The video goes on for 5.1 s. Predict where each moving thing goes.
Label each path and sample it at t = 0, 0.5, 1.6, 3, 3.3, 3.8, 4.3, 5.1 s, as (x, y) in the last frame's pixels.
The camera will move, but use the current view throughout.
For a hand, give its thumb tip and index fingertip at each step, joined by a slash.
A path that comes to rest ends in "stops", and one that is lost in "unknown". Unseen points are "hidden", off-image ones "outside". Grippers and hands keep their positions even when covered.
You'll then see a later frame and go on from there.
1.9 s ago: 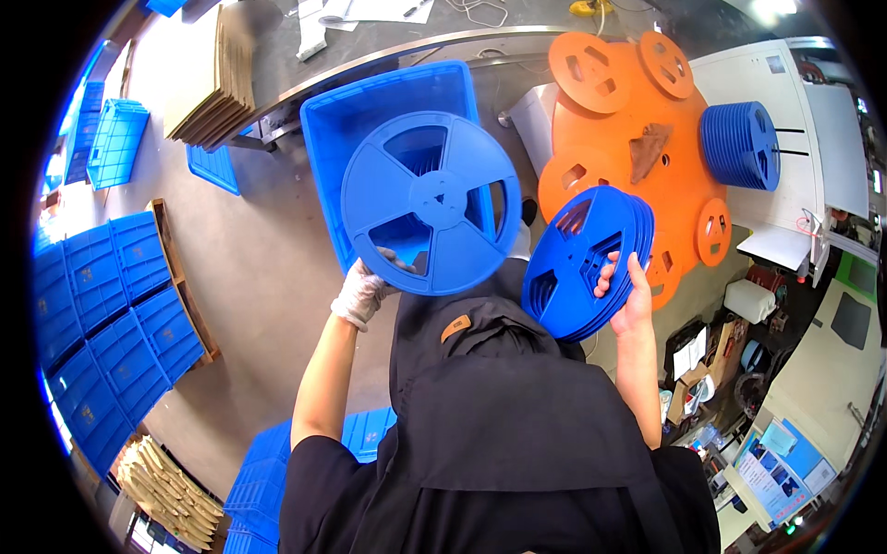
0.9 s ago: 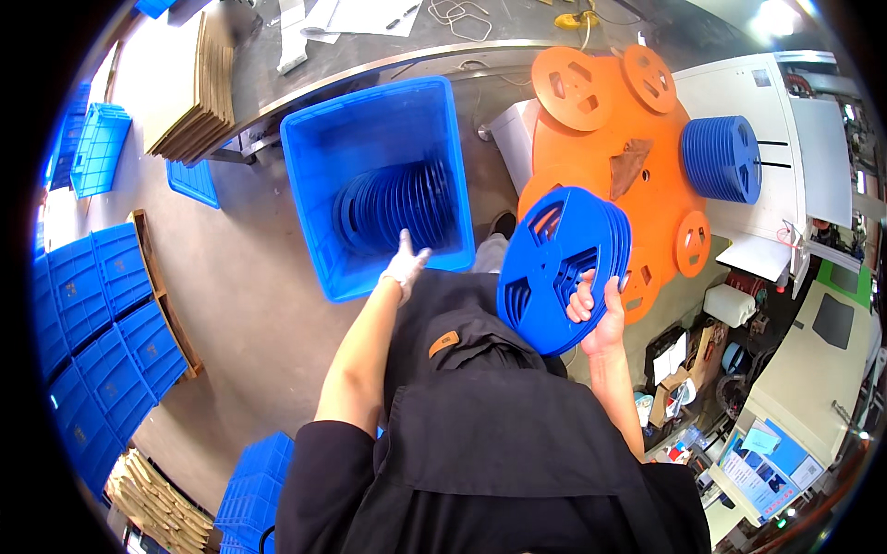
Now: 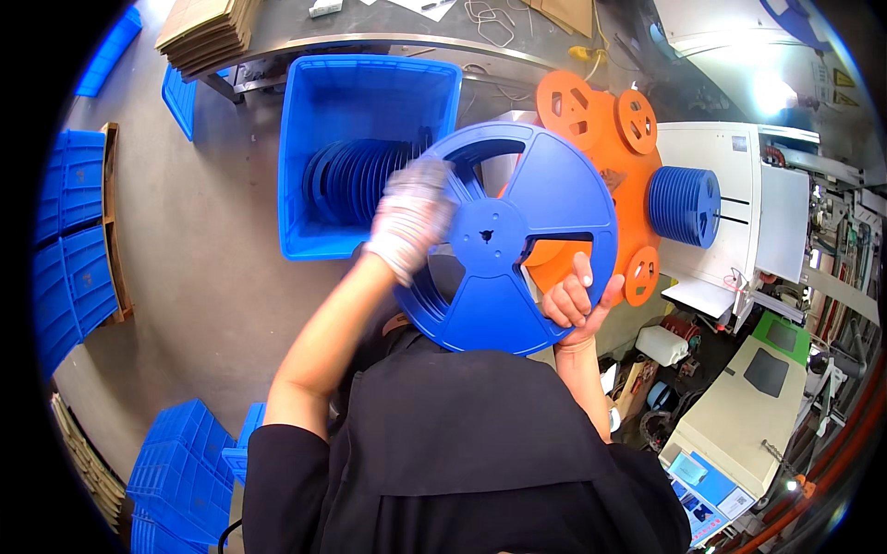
small stack of blue plastic reels: (496, 237) (511, 225) (565, 236) (551, 205) (568, 226) (551, 262) (554, 245) (532, 241)
blue plastic reel: hidden hidden (363, 200) (317, 201) (340, 197) (412, 160) (416, 174) (416, 174)
left hand: (447, 214)/(442, 178) (350, 192)/(335, 166) (332, 226)/(403, 219) (311, 233)/(370, 207) (341, 209)/(375, 211) (414, 165)/(425, 174) (401, 178)/(396, 194) (414, 204)/(404, 180)
right hand: (627, 274)/(590, 280) (645, 284)/(610, 284) (642, 274)/(620, 247) (656, 284)/(636, 250) (654, 291)/(632, 257) (626, 302)/(601, 284) (625, 279)/(596, 263) (632, 299)/(599, 269)

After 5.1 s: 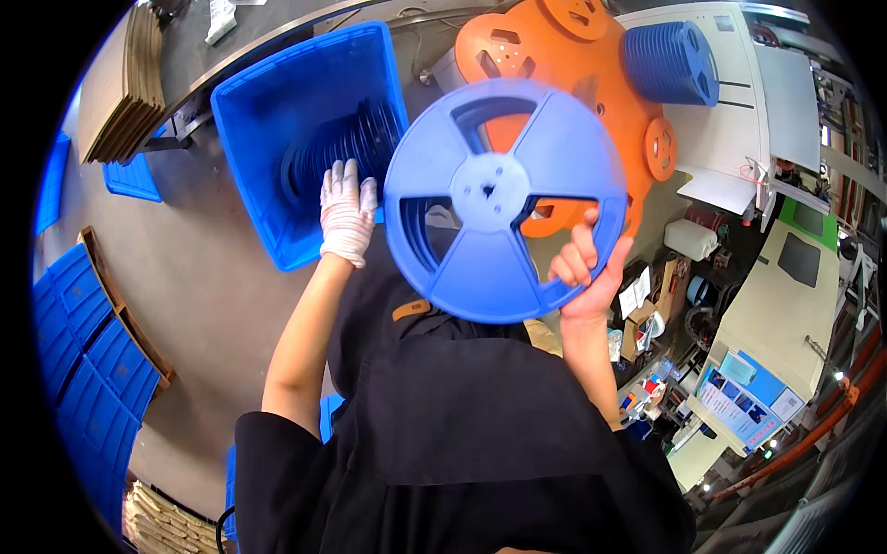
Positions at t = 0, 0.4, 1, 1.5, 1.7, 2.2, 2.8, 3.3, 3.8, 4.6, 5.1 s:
small stack of blue plastic reels: (502, 198) (479, 164) (607, 172) (440, 160) (418, 174) (411, 196) (377, 173) (450, 113) (389, 131) (203, 241) (310, 298)
blue plastic reel: hidden (423, 190) (303, 160) (417, 165) (415, 179) (411, 201) (377, 181) (331, 210) (336, 197) (201, 243) (302, 296)
left hand: (374, 186)/(356, 165) (436, 214)/(430, 163) (287, 216)/(329, 171) (384, 185)/(441, 161) (388, 208)/(455, 183) (380, 234)/(452, 220) (342, 206)/(418, 184) (327, 205)/(354, 185) (367, 206)/(386, 168) (206, 273)/(233, 242) (302, 319)/(319, 314)
right hand: (636, 240)/(589, 211) (506, 280)/(501, 206) (699, 271)/(684, 226) (561, 203)/(552, 187) (537, 211)/(562, 186) (369, 290)/(350, 198) (519, 180)/(519, 163) (588, 139)/(581, 136) (414, 235)/(388, 203) (330, 111)/(327, 106) (283, 172)/(282, 162)

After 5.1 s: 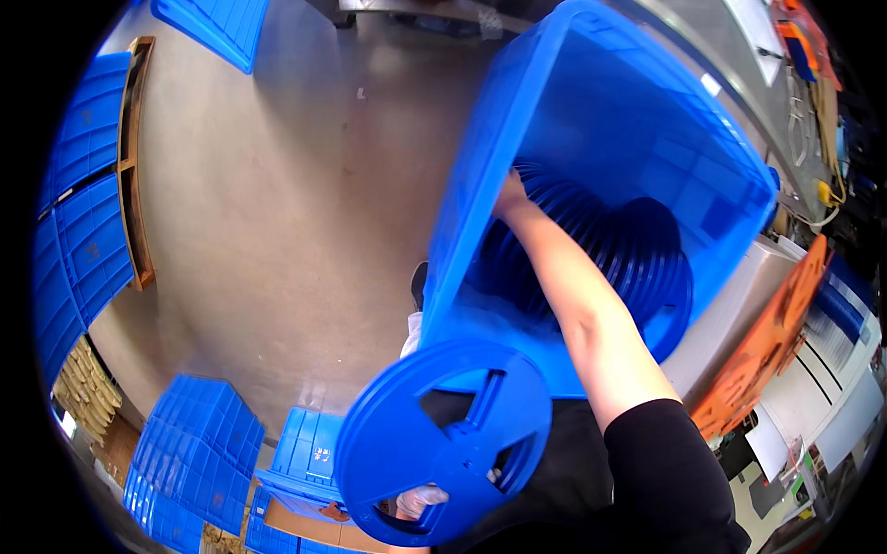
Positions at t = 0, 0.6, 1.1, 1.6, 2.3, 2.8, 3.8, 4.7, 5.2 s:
small stack of blue plastic reels: (446, 440) (445, 442) (534, 253) (522, 231) (516, 236) hidden hidden hidden hidden
blue plastic reel: (441, 440) (440, 442) (517, 249) (509, 221) (501, 226) hidden hidden hidden hidden
thick stack of blue plastic reels: (848, 307) (848, 307) (848, 307) (848, 307) (848, 307) (848, 307) (831, 305) (729, 366) (707, 365)
left hand: (414, 451)/(427, 434) (449, 459)/(438, 430) (528, 286)/(490, 239) (490, 271)/(480, 264) (442, 331)/(438, 319) (594, 402)/(583, 382) (625, 427)/(608, 407) (502, 424)/(495, 390) (538, 484)/(538, 448)
right hand: (475, 188)/(477, 168) (489, 240)/(498, 229) (541, 326)/(539, 308) (644, 281)/(672, 256) (684, 404)/(697, 390) (853, 326)/(857, 327) (826, 296)/(822, 292) (685, 412)/(696, 396) (658, 419)/(656, 406)

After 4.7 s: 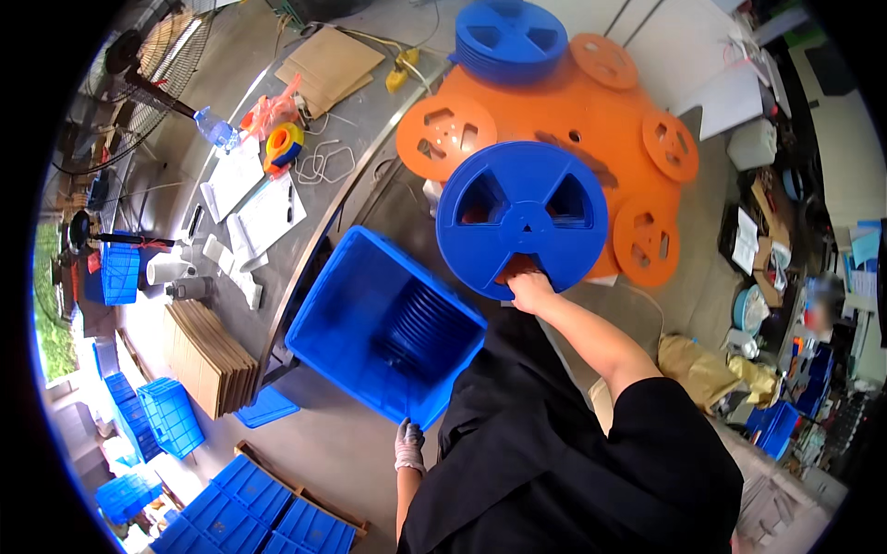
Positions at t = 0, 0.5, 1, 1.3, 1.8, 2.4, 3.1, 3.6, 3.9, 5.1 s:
thick stack of blue plastic reels: (523, 220) (509, 252) (509, 256) (514, 237) (433, 352) (450, 404) (451, 386) (459, 408) (484, 382) (486, 379)
blue plastic reel: hidden hidden hidden hidden hidden hidden hidden (436, 420) (366, 448) (371, 424)
left hand: (411, 423)/(407, 415) (427, 433)/(421, 420) (445, 419)/(442, 411) (449, 421)/(443, 412) (358, 429)/(336, 421) (427, 452)/(394, 436) (447, 481)/(432, 466) (454, 478)/(439, 471) (415, 498)/(404, 487) (389, 418)/(365, 411)
right hand: (516, 298)/(510, 283) (510, 324)/(506, 320) (509, 339)/(501, 317) (510, 316)/(502, 302) (549, 392)/(511, 386) (526, 461)/(511, 457) (518, 440)/(501, 427) (463, 439)/(438, 410) (497, 404)/(469, 397) (566, 449)/(554, 437)

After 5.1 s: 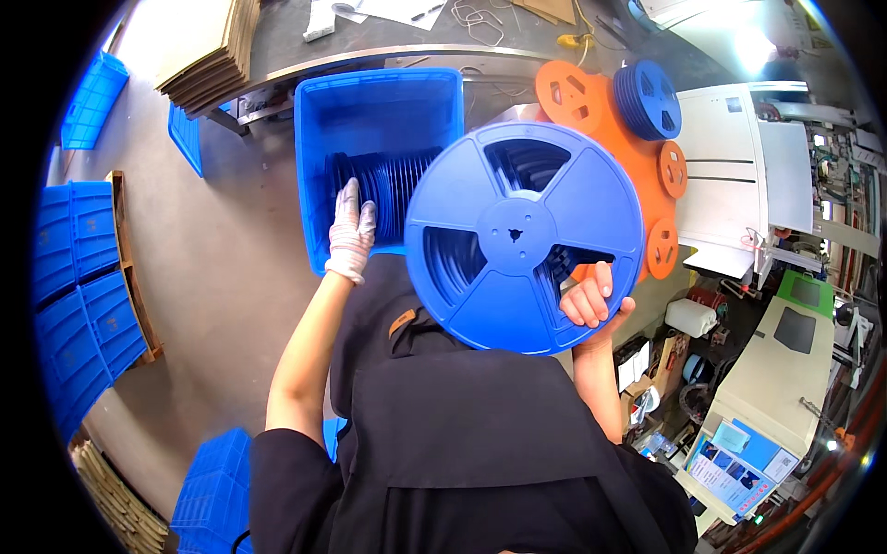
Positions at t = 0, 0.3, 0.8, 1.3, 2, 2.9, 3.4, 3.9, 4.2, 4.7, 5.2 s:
thick stack of blue plastic reels: (523, 237) (494, 233) (503, 243) (505, 247) (502, 230) (528, 248) (520, 249) (530, 267) (542, 298) (595, 384) (627, 399)
blue plastic reel: hidden hidden hidden hidden hidden (395, 185) (314, 207) (339, 208) (339, 208) hidden hidden
left hand: (373, 206)/(355, 180) (535, 279)/(541, 221) (503, 246)/(502, 196) (496, 249)/(495, 201) (407, 298)/(432, 278) (327, 290)/(330, 263) (308, 259)/(312, 247) (419, 249)/(408, 225) (562, 331)/(556, 330) (594, 400)/(592, 400) (644, 385)/(640, 386)
right hand: (628, 300)/(608, 293) (616, 301)/(591, 297) (609, 308)/(585, 303) (609, 315)/(581, 308) (623, 261)/(599, 258) (583, 240)/(561, 227) (576, 246)/(559, 235) (583, 270)/(570, 262) (554, 326)/(552, 309) (578, 420)/(586, 414) (564, 437)/(554, 435)

